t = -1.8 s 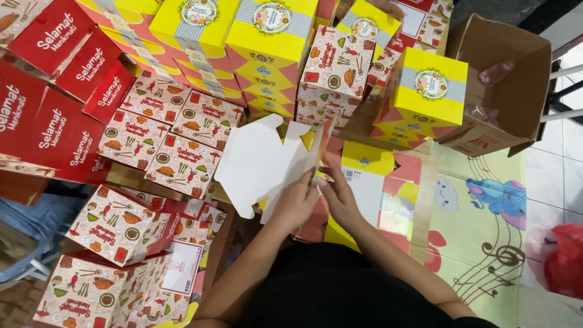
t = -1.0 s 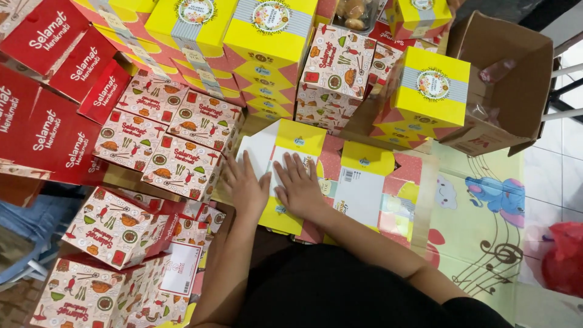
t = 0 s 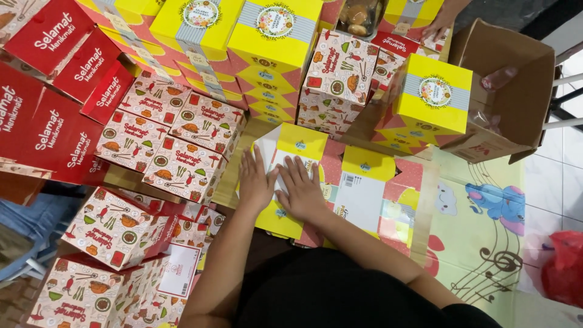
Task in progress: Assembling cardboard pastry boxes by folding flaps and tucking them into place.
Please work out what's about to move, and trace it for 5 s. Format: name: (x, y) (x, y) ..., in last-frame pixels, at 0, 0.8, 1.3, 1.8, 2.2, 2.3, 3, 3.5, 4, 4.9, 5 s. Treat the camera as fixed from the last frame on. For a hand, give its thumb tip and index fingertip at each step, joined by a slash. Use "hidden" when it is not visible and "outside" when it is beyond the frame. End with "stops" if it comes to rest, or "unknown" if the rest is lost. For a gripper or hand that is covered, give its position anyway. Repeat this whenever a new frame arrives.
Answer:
yellow and pink pastry box: (288, 180) (288, 177) (293, 179) (311, 183) (310, 183) (311, 182) (314, 184) (305, 186) (290, 178) stops
left hand: (275, 169)/(256, 146) (246, 175)/(245, 164) (251, 174)/(253, 166) (267, 179)/(276, 174) (319, 194)/(329, 181) (325, 206)/(327, 190) (320, 190)/(311, 162) (282, 178)/(288, 153) (230, 171)/(242, 156) (270, 162)/(263, 138) (272, 153)/(263, 130)
right hand: (277, 190)/(278, 167) (284, 201)/(273, 188) (303, 215)/(312, 213) (332, 220)/(324, 201) (333, 205)/(331, 183) (331, 202)/(327, 179) (325, 200)/(321, 181) (330, 200)/(330, 181) (308, 202)/(302, 183) stops

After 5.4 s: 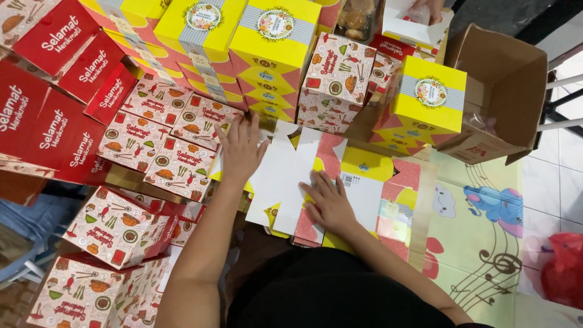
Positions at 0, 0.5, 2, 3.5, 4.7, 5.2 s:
yellow and pink pastry box: (290, 180) (288, 180) (290, 177) (318, 185) (312, 179) (307, 179)
left hand: (269, 139)/(257, 114) (257, 166)/(256, 144) (301, 153)/(290, 126) (316, 220)/(310, 179) (352, 205)/(334, 170) (351, 204)/(333, 169)
right hand: (306, 204)/(301, 186) (306, 204)/(301, 186) (306, 205)/(301, 187) (348, 241)/(344, 218) (363, 180)/(362, 156) (355, 180)/(346, 167)

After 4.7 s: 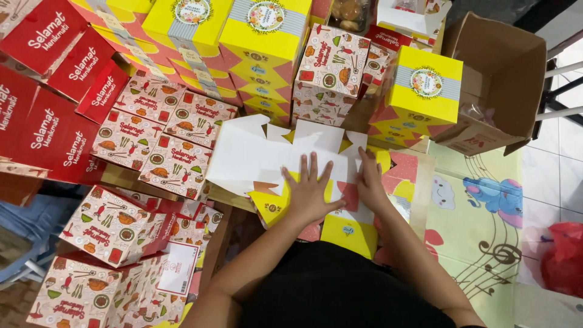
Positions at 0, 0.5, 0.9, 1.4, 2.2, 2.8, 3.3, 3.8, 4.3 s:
yellow and pink pastry box: (308, 173) (303, 173) (298, 173) (296, 174) (301, 174) (300, 168) (298, 163) (296, 159) (297, 158)
left hand: (349, 198)/(330, 164) (347, 197)/(329, 163) (340, 197)/(322, 158) (339, 204)/(317, 156) (304, 194)/(303, 183) (314, 179)/(307, 183) (322, 179)/(319, 181) (278, 195)/(284, 186) (304, 187)/(309, 181)
right hand: (360, 174)/(359, 149) (352, 174)/(343, 160) (345, 154)/(348, 138) (313, 169)/(311, 154) (349, 205)/(352, 203) (336, 185)/(335, 183) (329, 184)/(330, 185) (328, 184)/(328, 185) (322, 186)/(328, 187)

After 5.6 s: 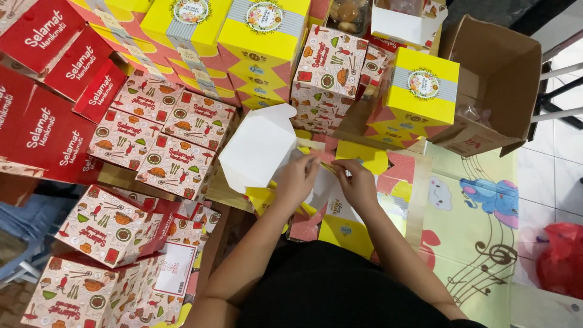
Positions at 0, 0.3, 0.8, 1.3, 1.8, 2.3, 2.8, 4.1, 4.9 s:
yellow and pink pastry box: (287, 169) (287, 168) (285, 168) (277, 174) (287, 174) (327, 154) (331, 157) (305, 180) (307, 174)
left hand: (320, 162)/(317, 158) (316, 164)/(317, 157) (319, 163)/(318, 159) (309, 200)/(312, 186) (264, 224)/(275, 222) (286, 176)/(302, 164) (305, 173)/(308, 175) (284, 173)/(279, 154) (267, 154)/(276, 142)
right hand: (337, 168)/(336, 161) (348, 166)/(346, 161) (344, 173)/(338, 168) (342, 173)/(335, 169) (324, 212)/(317, 208) (324, 187)/(318, 182) (313, 184)/(313, 178) (325, 209)/(326, 209) (349, 154)/(343, 140)

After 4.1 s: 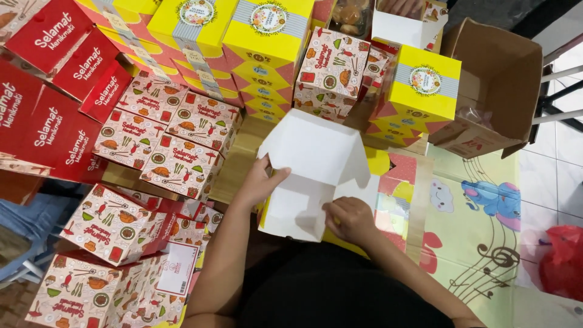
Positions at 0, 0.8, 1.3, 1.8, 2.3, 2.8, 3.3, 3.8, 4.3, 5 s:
yellow and pink pastry box: (308, 182) (310, 175) (313, 170) (310, 170) (312, 168) (315, 163) (316, 160) (312, 160) (313, 161) (332, 168)
left hand: (287, 174)/(282, 156) (271, 155)/(280, 143) (283, 173)/(288, 150) (282, 177)/(286, 158) (282, 184)/(288, 156) (288, 177)/(291, 154) (285, 189)/(289, 179) (286, 189)/(289, 183) (286, 187)/(284, 184) (284, 175)/(295, 162)
right hand: (328, 211)/(328, 211) (352, 156)/(346, 142) (345, 171)/(341, 154) (334, 187)/(335, 158) (334, 188)/(334, 158) (334, 181)/(332, 159) (338, 189)/(341, 180) (340, 188)/(338, 184) (339, 189)/(337, 184) (346, 201)/(347, 192)

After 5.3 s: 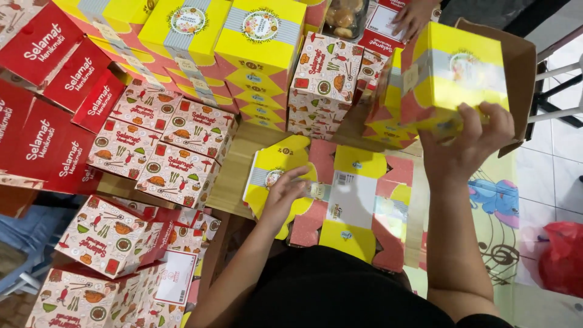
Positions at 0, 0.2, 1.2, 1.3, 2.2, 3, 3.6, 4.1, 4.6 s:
yellow and pink pastry box: (453, 77) (439, 68) (440, 51) stops
stack of yellow pastry boxes: (394, 117) (394, 117) (394, 117) (394, 117) (404, 112) (412, 103) (399, 93) stops
left hand: (303, 186)/(306, 170) (302, 189)/(306, 173) (300, 193)/(303, 182) (299, 192)/(302, 182) (292, 191)/(296, 181) (291, 191)/(295, 181) (295, 193)/(297, 183) (303, 197)/(305, 187) (271, 177)/(259, 158)
right hand: (422, 116)/(457, 108) (397, 117)/(431, 91) (378, 143)/(387, 141) (387, 145)/(404, 140) (406, 133)/(417, 131) (417, 125)/(422, 123) (404, 155)/(407, 143) (413, 171)/(414, 164) (432, 169)/(418, 168)

